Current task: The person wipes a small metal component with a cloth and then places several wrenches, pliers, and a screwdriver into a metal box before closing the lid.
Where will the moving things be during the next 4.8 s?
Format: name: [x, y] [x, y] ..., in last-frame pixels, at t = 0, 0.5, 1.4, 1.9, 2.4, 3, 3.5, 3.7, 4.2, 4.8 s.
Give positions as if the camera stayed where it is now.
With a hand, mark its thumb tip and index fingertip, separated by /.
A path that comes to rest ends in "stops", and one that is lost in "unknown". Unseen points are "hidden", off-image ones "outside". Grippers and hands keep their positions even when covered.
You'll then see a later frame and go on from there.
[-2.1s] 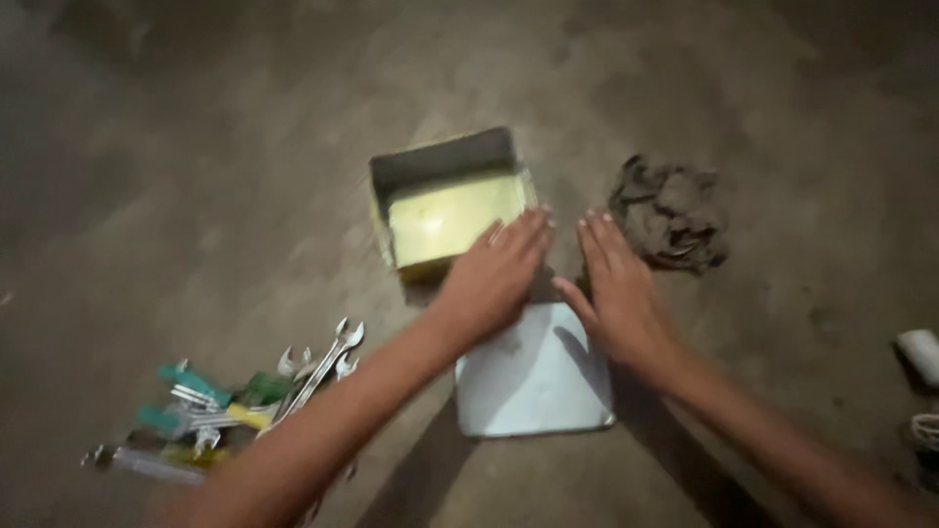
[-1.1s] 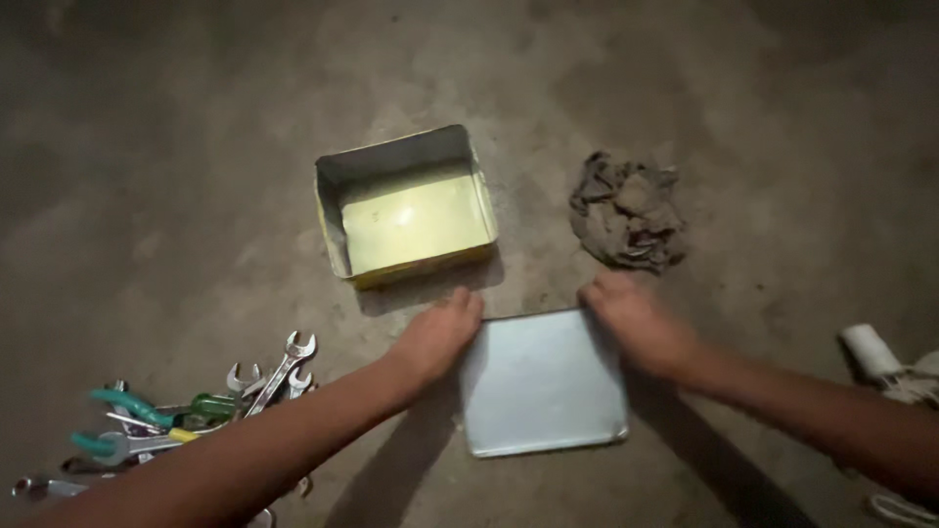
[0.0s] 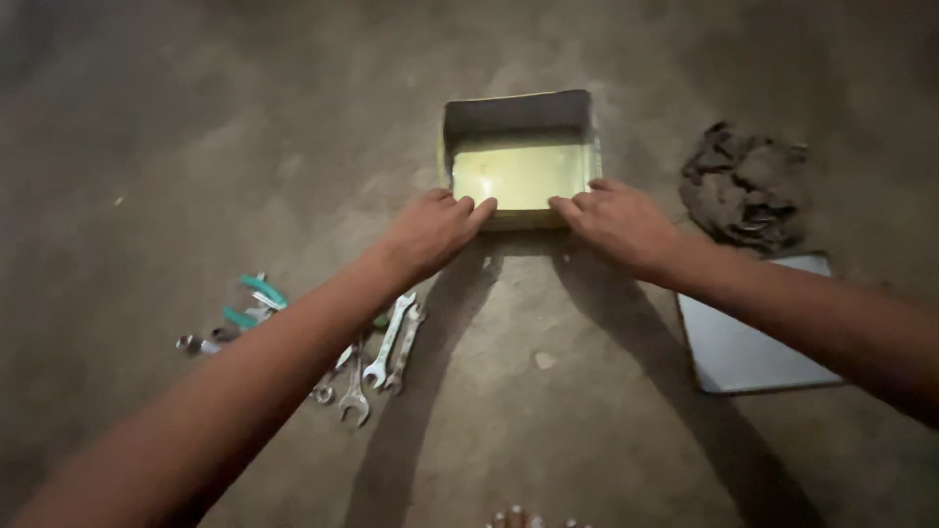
yellow metal box: [519, 161] [496, 233] [486, 243] stops
long open-ended wrench: [350, 293] [350, 293] [328, 305] [350, 253] [538, 247] [513, 297] [505, 300] [493, 299] stops
small silver wrench: [405, 349] [405, 349] [405, 349] [405, 349] [405, 349] [405, 349] [405, 349] [405, 349] [405, 349] [366, 368]
left hand: [459, 228]/[487, 197] [450, 314]/[462, 299] [304, 335]/[301, 321] [298, 287]/[296, 260] [492, 246]/[505, 239] [480, 290]/[490, 291] [469, 282]/[478, 275] [472, 271]/[481, 259] [347, 288]/[344, 267] [348, 363]/[335, 347]
right hand: [589, 226]/[554, 201] [597, 296]/[578, 282] [364, 309]/[322, 289] [384, 250]/[356, 240] [575, 247]/[567, 234] [538, 289]/[533, 294] [527, 291]/[531, 283] [505, 274]/[512, 264] [389, 295]/[383, 280] [374, 336]/[366, 327]

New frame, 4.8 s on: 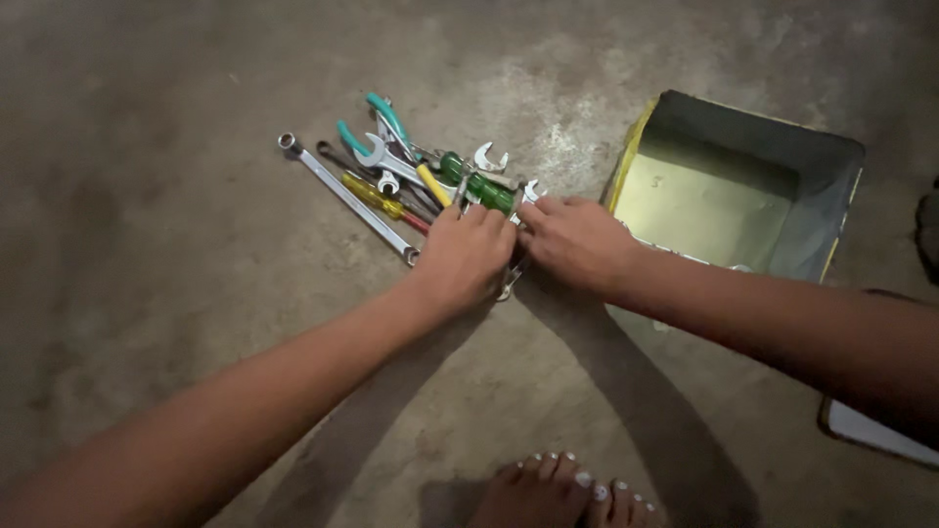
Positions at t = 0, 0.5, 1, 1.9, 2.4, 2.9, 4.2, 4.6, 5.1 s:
small silver wrench: [512, 276] [525, 270] [741, 181] [719, 268] hidden hidden hidden hidden hidden
medium silver wrench: [524, 201] [524, 201] [524, 201] [524, 201] [509, 221] [497, 237] [700, 267] [690, 265] hidden
left hand: [505, 264]/[499, 243] [504, 287]/[498, 258] [696, 171]/[699, 155] [675, 226]/[675, 233] [542, 178]/[546, 160] [487, 250]/[477, 228] [666, 259]/[676, 255] [659, 217]/[665, 209] [482, 190]/[467, 176]
right hand: [540, 249]/[533, 236] [536, 262]/[531, 246] [758, 184]/[758, 180] [759, 271]/[752, 261] [585, 200]/[571, 188] [525, 222]/[514, 213] [735, 274]/[718, 267] [723, 263]/[713, 255] [540, 214]/[536, 199]

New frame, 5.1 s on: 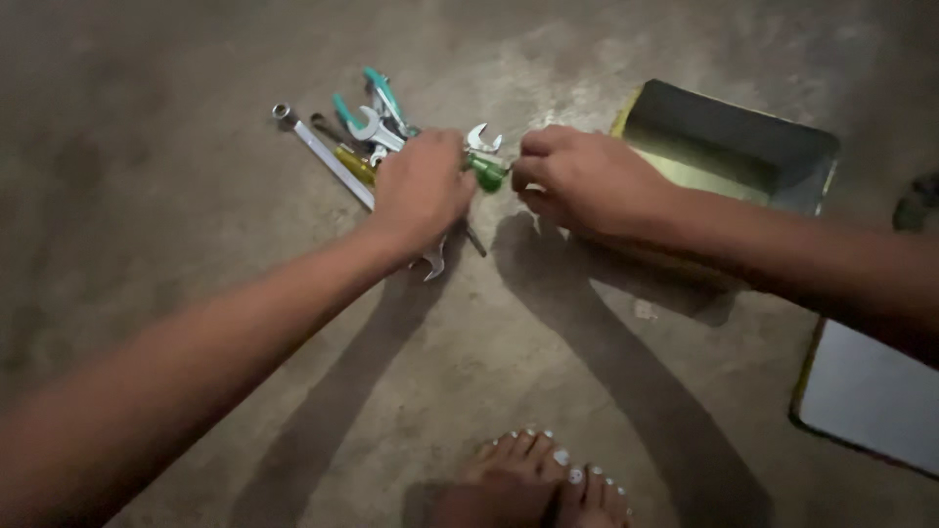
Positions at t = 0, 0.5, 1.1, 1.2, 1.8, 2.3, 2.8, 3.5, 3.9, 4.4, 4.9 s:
short dull steel wrench: [463, 170] [457, 173] [693, 162] [721, 183] [710, 253] hidden hidden hidden hidden hidden hidden
yellow-sleeved screwdriver shaft: [469, 232] [469, 232] [469, 232] [469, 232] [469, 232] [469, 232] [444, 197] [512, 187] [757, 191] [777, 221] [762, 218]
left hand: [470, 171]/[455, 157] [465, 195]/[460, 182] [670, 144]/[669, 135] [695, 165]/[694, 159] [686, 238]/[686, 237] [581, 145]/[608, 126] [424, 189]/[433, 169] [461, 172]/[471, 160] [712, 167]/[721, 146] [736, 201]/[743, 186] [724, 190]/[727, 181]
right hand: [524, 195]/[521, 180] [499, 203]/[475, 164] [722, 172]/[705, 158] [751, 196]/[739, 181] [727, 273]/[717, 260] [681, 156]/[693, 151] [479, 177]/[482, 147] [549, 217]/[551, 198] [772, 225]/[772, 210] [773, 252]/[787, 246] [760, 244]/[758, 239]

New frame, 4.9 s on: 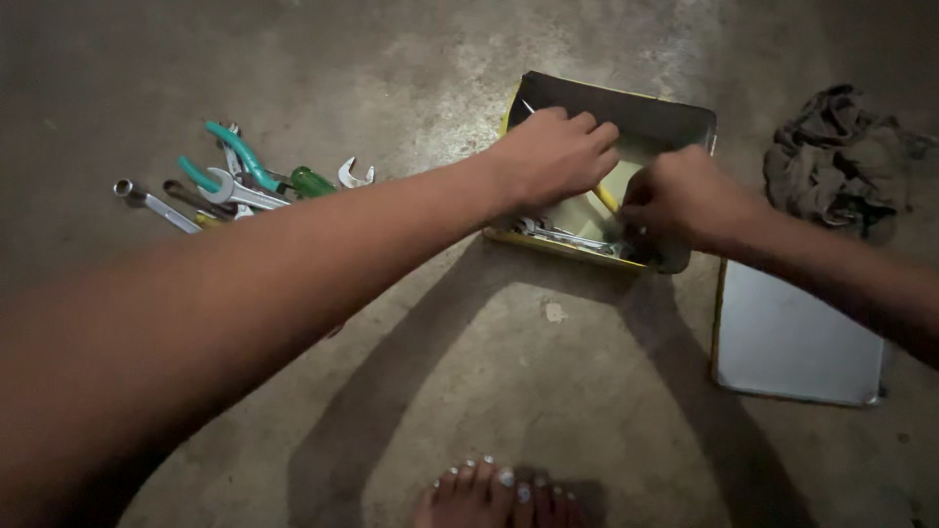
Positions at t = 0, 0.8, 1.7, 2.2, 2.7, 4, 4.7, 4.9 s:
yellow-sleeved screwdriver shaft: [605, 198] [481, 182] [481, 182] [481, 182] [481, 182] hidden hidden hidden
large open-ended wrench: [307, 293] [307, 293] [344, 249] [336, 302] [425, 168] [591, 192] [540, 168] [540, 168]
left hand: [585, 171]/[586, 163] [310, 178]/[312, 162] [370, 315]/[336, 275] [300, 303]/[303, 280] [380, 158]/[387, 131] [574, 158]/[571, 157] [512, 127]/[527, 108] [353, 131]/[363, 117]
right hand: [629, 216]/[629, 211] [424, 188]/[427, 183] [402, 243]/[381, 228] [406, 277]/[402, 242] [497, 175]/[508, 182] [608, 197]/[625, 207] [570, 154]/[590, 139] [439, 171]/[443, 156]

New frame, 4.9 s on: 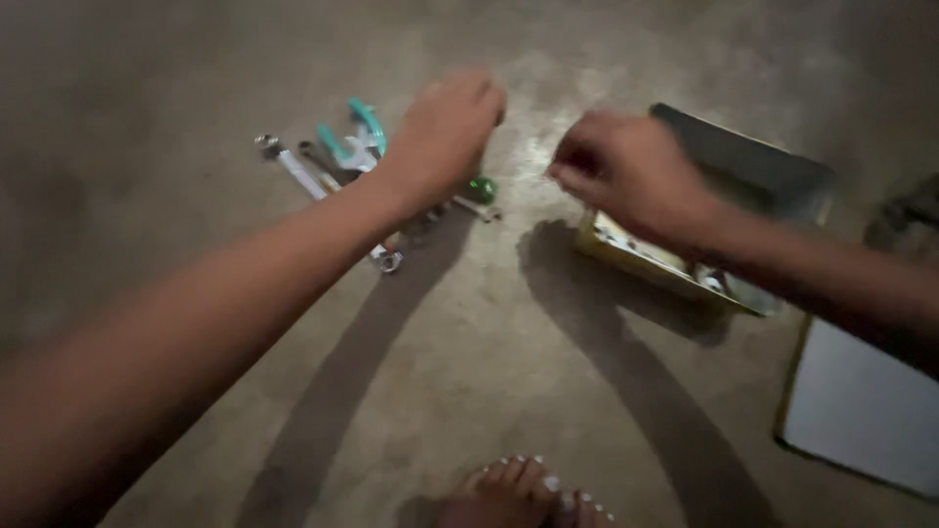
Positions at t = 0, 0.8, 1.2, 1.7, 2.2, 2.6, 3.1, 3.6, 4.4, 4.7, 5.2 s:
long ring spanner: [308, 180] [331, 206] [394, 206] [615, 160] [751, 198] [753, 204] [721, 210] [716, 211] [692, 205] stops
yellow and red screwdriver: [368, 202] [368, 202] [368, 202] [368, 202] [368, 202] [368, 202] [368, 202] [368, 202] [368, 202] [368, 202] [392, 220]
left hand: [480, 125]/[494, 114] [349, 209]/[354, 213] [377, 191]/[379, 204] [565, 106]/[562, 127] [721, 147]/[713, 166] [731, 154]/[723, 181] [692, 161]/[689, 183] [696, 175]/[689, 181] [694, 180]/[682, 182] [500, 182]/[490, 165] [407, 234]/[407, 225]
right hand: [559, 179]/[563, 165] [395, 258]/[413, 236] [445, 236]/[468, 236] [699, 204]/[684, 237] [794, 269]/[782, 265] [777, 277]/[786, 291] [751, 240]/[747, 249] [732, 245]/[735, 232] [722, 225]/[732, 201] [549, 212]/[548, 194] [464, 246]/[470, 234]

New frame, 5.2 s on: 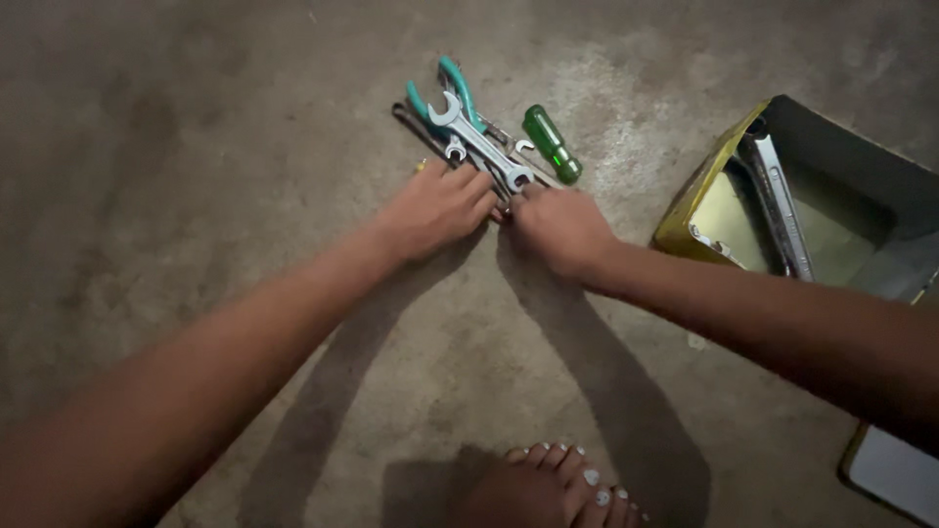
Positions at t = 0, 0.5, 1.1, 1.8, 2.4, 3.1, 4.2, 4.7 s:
yellow and red screwdriver: [458, 192] [611, 198] [826, 263] [767, 248] [729, 237] [729, 237] [729, 237] hidden
wide shiny open-ended wrench: [481, 144] [481, 144] [481, 144] [481, 144] [502, 154] [571, 229] [766, 267] hidden
left hand: [471, 209]/[472, 199] [583, 195]/[595, 182] [808, 253]/[822, 250] [486, 151]/[505, 133] [468, 154]/[478, 137] [544, 200]/[553, 189] [745, 247]/[766, 231] [550, 166]/[578, 142]
right hand: [526, 230]/[533, 218] [630, 233]/[633, 235] [871, 283]/[858, 285] [642, 212]/[642, 191] [525, 176]/[534, 164] [597, 252]/[600, 246] [780, 291]/[782, 280] [699, 208]/[713, 194]

